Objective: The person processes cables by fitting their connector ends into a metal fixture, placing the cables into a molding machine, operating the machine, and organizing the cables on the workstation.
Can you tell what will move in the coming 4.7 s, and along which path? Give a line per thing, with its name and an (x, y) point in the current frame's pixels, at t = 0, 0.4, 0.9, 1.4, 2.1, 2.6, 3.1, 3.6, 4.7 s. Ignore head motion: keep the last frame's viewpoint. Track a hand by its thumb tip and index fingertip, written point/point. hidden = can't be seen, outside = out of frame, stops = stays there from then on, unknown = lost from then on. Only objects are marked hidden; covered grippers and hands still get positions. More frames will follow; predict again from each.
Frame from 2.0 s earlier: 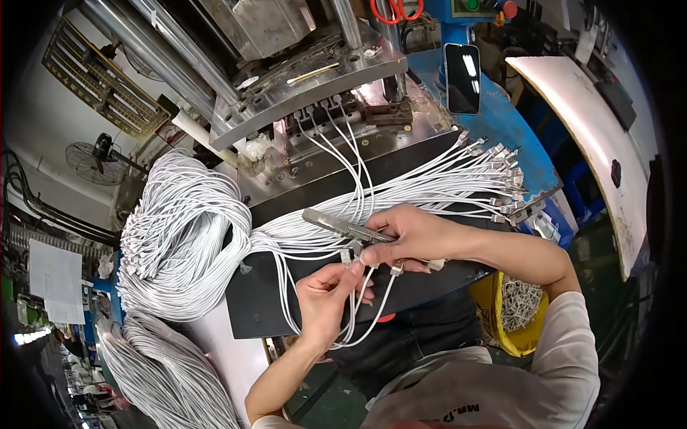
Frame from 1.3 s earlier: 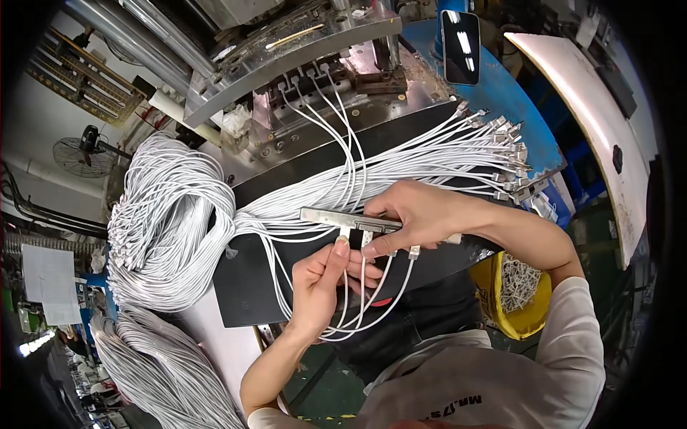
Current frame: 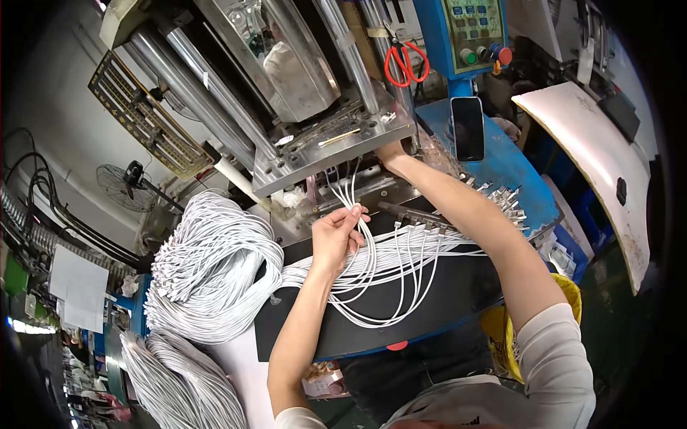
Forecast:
metal fixture bar: (419, 218) (419, 218) (405, 215) (361, 180) (352, 178) (344, 177) hidden hidden hidden
metal fixture bar: (349, 165) (344, 194) (338, 218) stops
small bunch of white cables: (356, 218) (270, 272) (241, 265) hidden hidden hidden hidden hidden hidden
small bunch of white cables: (376, 322) (376, 322) (377, 323) (373, 243) (367, 244) (365, 246) (365, 246) (365, 246) (275, 224)
white plastic sprue: hidden (328, 211) (320, 234) (320, 234) (320, 234) (320, 234) (320, 234) (320, 234) (404, 280)
left hand: (349, 208)/(358, 214) (271, 272)/(277, 275) (277, 250)/(292, 268) (402, 250)/(385, 253) (363, 195)/(333, 178) (409, 336)/(397, 304) (326, 362)/(348, 374) (329, 361)/(351, 374) (293, 269)/(293, 262)
right hand: (359, 130)/(360, 121) (357, 183)/(362, 177) (425, 224)/(433, 212) (379, 175)/(387, 166) (364, 184)/(351, 165) (414, 286)/(388, 254) (474, 314)/(444, 284) (473, 319)/(444, 280) (390, 251)/(396, 248)

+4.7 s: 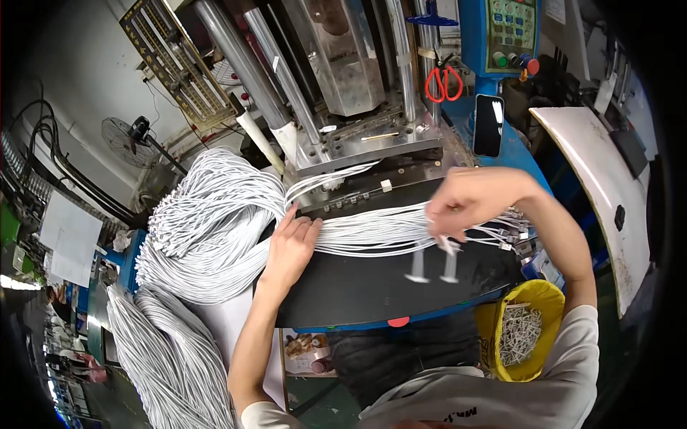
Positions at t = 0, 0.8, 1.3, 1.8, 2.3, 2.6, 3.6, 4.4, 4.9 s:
metal fixture bar: (367, 193) (367, 193) (367, 193) (367, 193) (371, 186) (408, 211) (392, 241) (406, 244) (413, 239)
small bunch of white cables: (306, 184) (335, 202) (389, 213) stops
small bunch of white cables: hidden (356, 218) (380, 193) (398, 313) (352, 332) (346, 332) (360, 334) stops
left hand: (316, 232)/(317, 225) (346, 224)/(344, 215) (297, 227)/(292, 215) (449, 271)/(452, 269) (381, 262)/(385, 267) (378, 264)/(382, 268) (390, 275)/(392, 278) (389, 278)/(395, 287) (391, 278)/(397, 288)
right hand: (425, 227)/(428, 227) (370, 226)/(372, 217) (472, 209)/(472, 185) (433, 241)/(435, 231) (394, 189)/(392, 175) (445, 206)/(439, 185) (391, 228)/(392, 259) (405, 276)/(406, 262) (404, 276)/(407, 264)

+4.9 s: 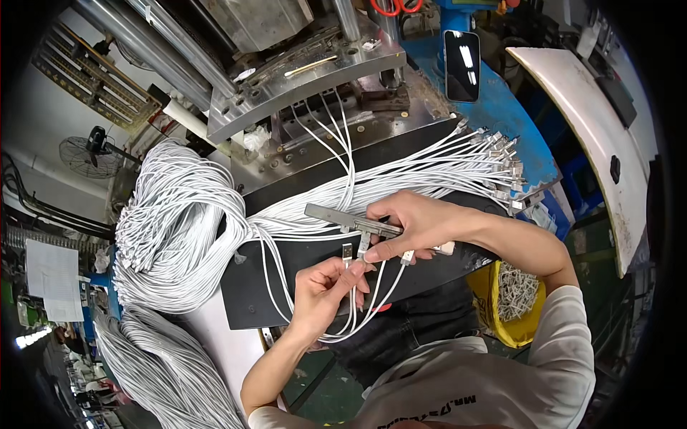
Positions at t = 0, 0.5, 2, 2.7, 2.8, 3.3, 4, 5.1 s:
metal fixture bar: (327, 101) (327, 101) (316, 102) (320, 137) (314, 146) (321, 138) stops
metal fixture bar: (370, 226) (374, 231) (416, 163) (416, 163) (416, 163) (386, 146) hidden (322, 104)
small bunch of white cables: (350, 182) (350, 182) (328, 177) (176, 218) (179, 212) hidden hidden hidden
small bunch of white cables: (338, 337) (341, 335) (360, 290) (360, 290) (360, 290) (361, 266) (342, 192) (349, 182)
left hand: (358, 266)/(369, 273) (352, 259)/(370, 270) (328, 156)/(339, 166) (155, 221)/(174, 228) (153, 221)/(175, 231) (435, 227)/(417, 211) (342, 116)/(326, 131) (390, 273)/(379, 217)
right hand: (373, 263)/(377, 244) (373, 263)/(383, 248) (338, 71)/(341, 58) (342, 141)/(351, 128) (359, 144)/(368, 127) (414, 144)/(428, 145) (337, 74)/(336, 62) (405, 225)/(379, 179)

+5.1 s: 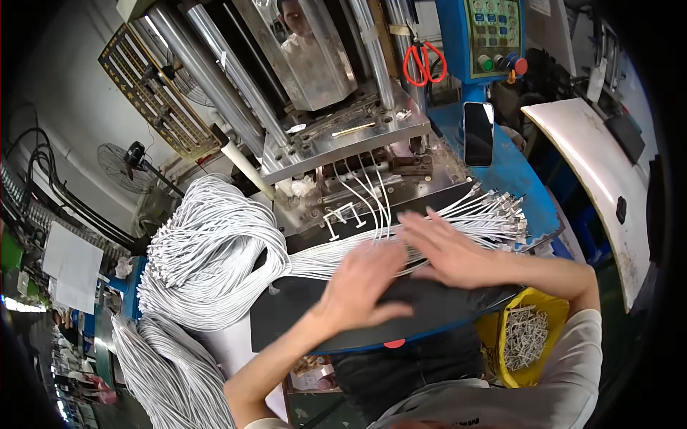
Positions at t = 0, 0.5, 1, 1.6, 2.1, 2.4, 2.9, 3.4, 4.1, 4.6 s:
small bunch of white cables: (381, 231) (381, 231) (381, 231) (381, 231) (381, 231) (381, 231) (381, 231) (381, 231) (381, 231) (289, 184)
white plastic sprue: (342, 218) (342, 218) (342, 218) (342, 218) (342, 218) (342, 218) (342, 218) (342, 218) (342, 218) (323, 216)
left hand: (406, 311)/(400, 261) (320, 350)/(346, 372) (316, 351)/(347, 373) (350, 356)/(369, 376) (356, 362)/(368, 375) (375, 374)/(382, 378) (274, 379)/(278, 369) (261, 308)/(276, 298) (258, 296)/(284, 277) (311, 247)/(311, 234)
right hand: (422, 271)/(403, 229) (479, 323)/(450, 281) (478, 323)/(450, 280) (550, 318)/(561, 238) (552, 276)/(562, 214) (465, 304)/(468, 262) (453, 243)/(448, 234) (454, 253)/(450, 244) (424, 213)/(416, 202) (334, 203)/(343, 201)

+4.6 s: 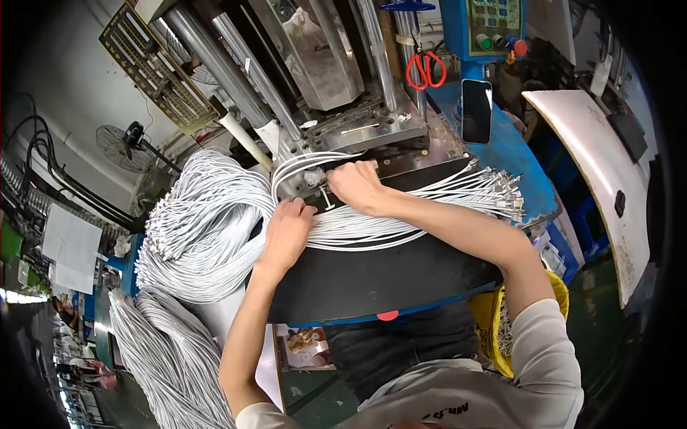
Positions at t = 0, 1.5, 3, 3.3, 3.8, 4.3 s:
metal fixture bar: (356, 176) (356, 176) (361, 198) (414, 219) (368, 244) (376, 239)
small bunch of white cables: (292, 164) (288, 166) (377, 215) stops
left hand: (312, 224)/(312, 212) (310, 218)/(304, 218) (373, 265)/(371, 270) (377, 266)/(382, 264) (380, 274)/(377, 269) (380, 273)/(378, 272)
right hand: (335, 184)/(342, 182) (392, 216)/(383, 187) (387, 200)/(385, 187) (425, 238)/(425, 224) (366, 245)/(380, 257) (374, 240)/(382, 256)

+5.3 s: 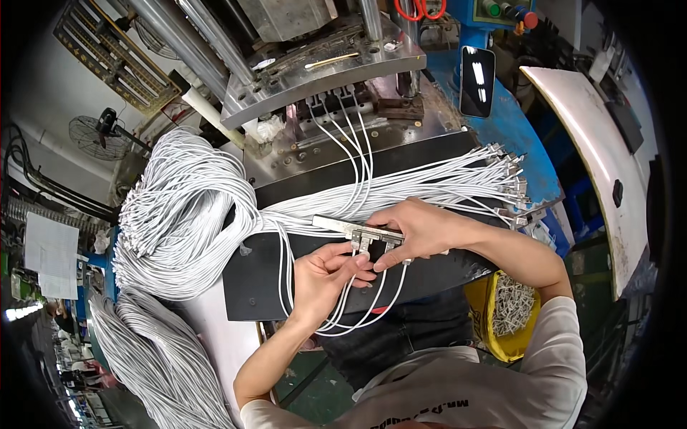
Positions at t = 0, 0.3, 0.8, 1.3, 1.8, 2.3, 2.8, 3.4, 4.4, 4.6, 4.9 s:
metal fixture bar: (370, 233) (372, 234) (377, 225) (425, 152) (417, 171) (417, 171) (417, 171) (413, 167) (363, 124) (354, 117) (342, 107)
metal fixture bar: (335, 100) (335, 100) (335, 100) (335, 100) (347, 98) (333, 113) (343, 146) (338, 151) stops
small bunch of white cables: (363, 180) (363, 180) (363, 180) (367, 180) (354, 169) (311, 200) (178, 205) hidden hidden hidden hidden
small bunch of white cables: (338, 328) (338, 329) (339, 324) (362, 274) (359, 286) (359, 286) (359, 286) (372, 273) (366, 186) stops
left hand: (362, 256)/(362, 248) (362, 256)/(364, 252) (353, 250)/(364, 252) (350, 168)/(344, 161) (351, 158)/(361, 167) (324, 176)/(335, 184) (159, 206)/(176, 216) (440, 245)/(428, 227) (361, 127)/(329, 107) (361, 134)/(325, 108) (381, 361)/(376, 330)
right hand: (379, 270)/(373, 240) (376, 265)/(375, 240) (377, 253)/(387, 233) (420, 164)/(428, 150) (364, 80)/(365, 68) (372, 79)/(381, 70) (372, 143)/(375, 131) (440, 165)/(456, 167) (361, 124)/(346, 94) (362, 124)/(345, 92) (445, 293)/(421, 250)

